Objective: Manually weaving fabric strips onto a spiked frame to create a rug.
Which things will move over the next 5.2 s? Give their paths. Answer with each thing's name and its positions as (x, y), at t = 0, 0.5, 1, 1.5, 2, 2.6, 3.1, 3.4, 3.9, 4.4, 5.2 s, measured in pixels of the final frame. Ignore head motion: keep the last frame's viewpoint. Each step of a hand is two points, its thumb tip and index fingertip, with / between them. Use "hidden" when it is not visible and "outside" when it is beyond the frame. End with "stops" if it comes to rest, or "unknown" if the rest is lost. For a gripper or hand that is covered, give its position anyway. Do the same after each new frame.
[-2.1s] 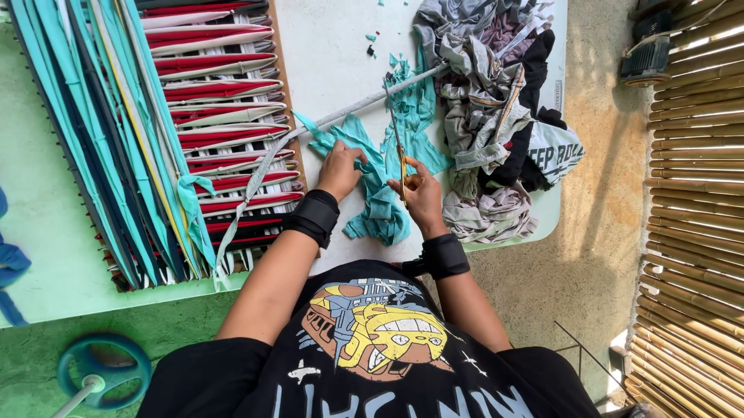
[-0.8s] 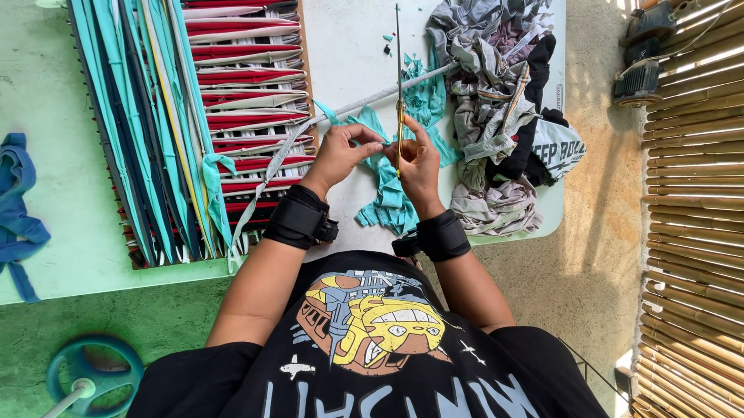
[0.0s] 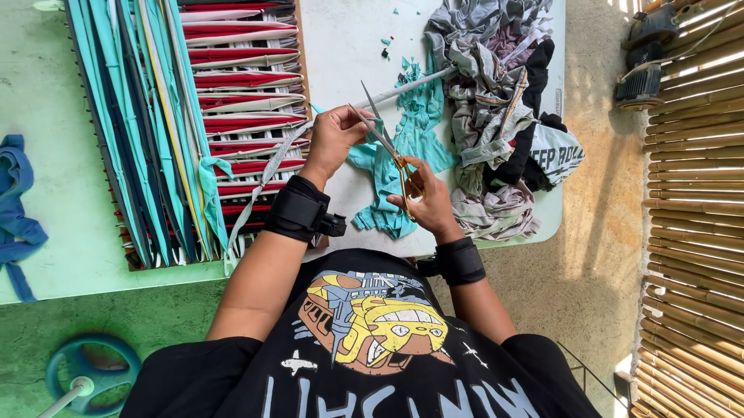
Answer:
gold-handled scissors: (393, 152) (394, 150) (398, 147) (417, 129) (419, 114) (416, 116) (399, 147) (401, 146) (403, 145) (403, 148) (377, 140)
turquoise fabric strip: (366, 149) (368, 148) (373, 147) (383, 144) (391, 144) (389, 145) (380, 147) (382, 145) (386, 140) (370, 119) (348, 139)
left hand: (369, 122)/(373, 117) (371, 123)/(375, 120) (377, 121)/(379, 118) (383, 126)/(372, 129) (390, 138)/(389, 130) (389, 137)/(386, 130) (382, 123)/(380, 120) (383, 122)/(384, 119) (383, 116)/(385, 116) (391, 130)/(392, 127) (321, 90)/(324, 89)
right hand: (384, 199)/(404, 158) (386, 195)/(405, 155) (390, 191)/(408, 155) (396, 174)/(419, 139) (396, 163)/(423, 122) (399, 163)/(422, 123) (392, 190)/(409, 152) (394, 186)/(411, 152) (394, 182)/(410, 151) (392, 186)/(406, 161) (375, 180)/(382, 145)

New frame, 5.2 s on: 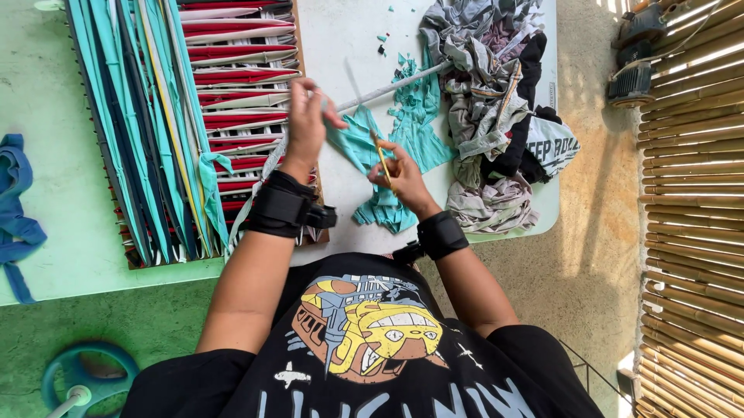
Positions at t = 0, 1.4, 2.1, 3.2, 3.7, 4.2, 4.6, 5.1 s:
gold-handled scissors: (374, 137) (404, 164) (401, 164) (358, 114) (384, 96) (362, 98) (367, 83) (388, 87)
turquoise fabric strip: (344, 132) (259, 157) (245, 164) stops
turquoise fabric strip: (384, 204) (384, 204) (372, 179) (333, 218) (344, 219) (332, 206) (342, 202) (323, 201)
left hand: (317, 87)/(321, 87) (215, 134)/(228, 140) (357, 174)/(365, 170) (344, 164)/(341, 139) (354, 162)/(336, 158) (350, 145)/(346, 139) (357, 157)/(348, 149) (335, 133)/(346, 112)
right hand: (373, 176)/(379, 142) (398, 191)/(408, 170) (396, 193)/(407, 170) (357, 161)/(369, 119) (374, 144)/(394, 100) (361, 148)/(376, 105) (370, 135)/(383, 90) (378, 141)/(400, 92)

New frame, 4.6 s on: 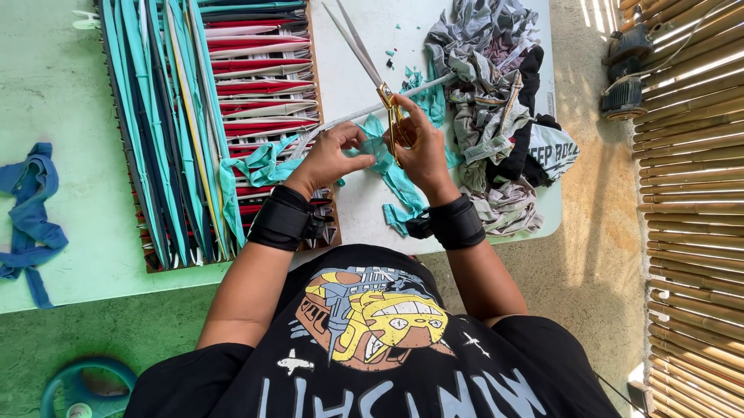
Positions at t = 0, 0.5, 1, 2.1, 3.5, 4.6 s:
gold-handled scissors: (382, 89) (401, 93) (412, 180) (400, 183) (420, 102) (417, 93)
turquoise fabric strip: (386, 163) (380, 158) (382, 165) (387, 174) (393, 167) (403, 171)
left hand: (372, 159)/(363, 152) (353, 135)/(364, 115) (350, 138)/(355, 114) (365, 167)/(373, 148) (367, 135)/(380, 120) (385, 138)/(391, 134)
right hand: (384, 138)/(397, 96) (392, 143)/(411, 99) (425, 210)/(416, 184) (415, 213)/(405, 193) (396, 145)/(416, 107) (397, 140)/(421, 98)

